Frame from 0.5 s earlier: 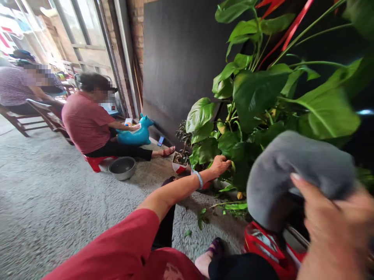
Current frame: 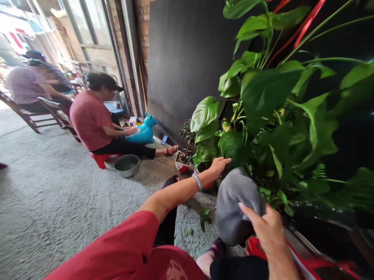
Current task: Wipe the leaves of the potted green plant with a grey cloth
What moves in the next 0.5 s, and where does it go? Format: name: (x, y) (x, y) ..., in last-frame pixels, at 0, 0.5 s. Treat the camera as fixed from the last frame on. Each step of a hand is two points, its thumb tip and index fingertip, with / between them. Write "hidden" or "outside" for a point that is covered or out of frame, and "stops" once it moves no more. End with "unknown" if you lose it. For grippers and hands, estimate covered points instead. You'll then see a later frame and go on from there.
grey cloth: (238, 202) (233, 182)
left hand: (233, 159)/(229, 162) (213, 167)/(215, 169)
right hand: (244, 201)/(247, 200) (239, 181)/(242, 176)

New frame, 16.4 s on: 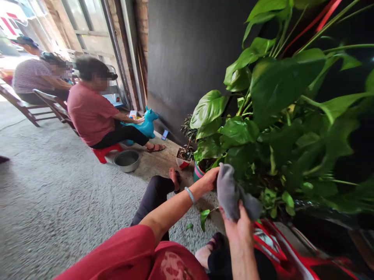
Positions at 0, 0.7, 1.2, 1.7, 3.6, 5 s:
grey cloth: (234, 194) (237, 172) (248, 175) (273, 179) (258, 172) (310, 191)
left hand: (224, 170)/(225, 173) (220, 166)/(221, 165) (211, 161)/(215, 164) (194, 123)/(198, 127) (209, 154)/(208, 155) (235, 184)/(239, 170)
right hand: (241, 195)/(242, 194) (236, 177)/(238, 177) unknown

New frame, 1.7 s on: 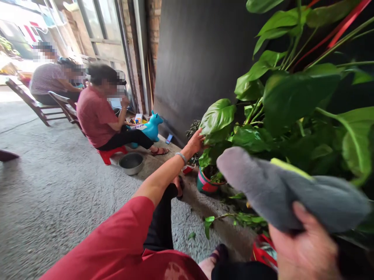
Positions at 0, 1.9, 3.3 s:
grey cloth: (289, 193) (271, 184) (328, 207)
left hand: (202, 130)/(206, 134) (216, 161)/(215, 162) (244, 194)/(247, 179)
right hand: (289, 200)/(302, 188) (278, 178)/(293, 181) (333, 211)/(346, 202)

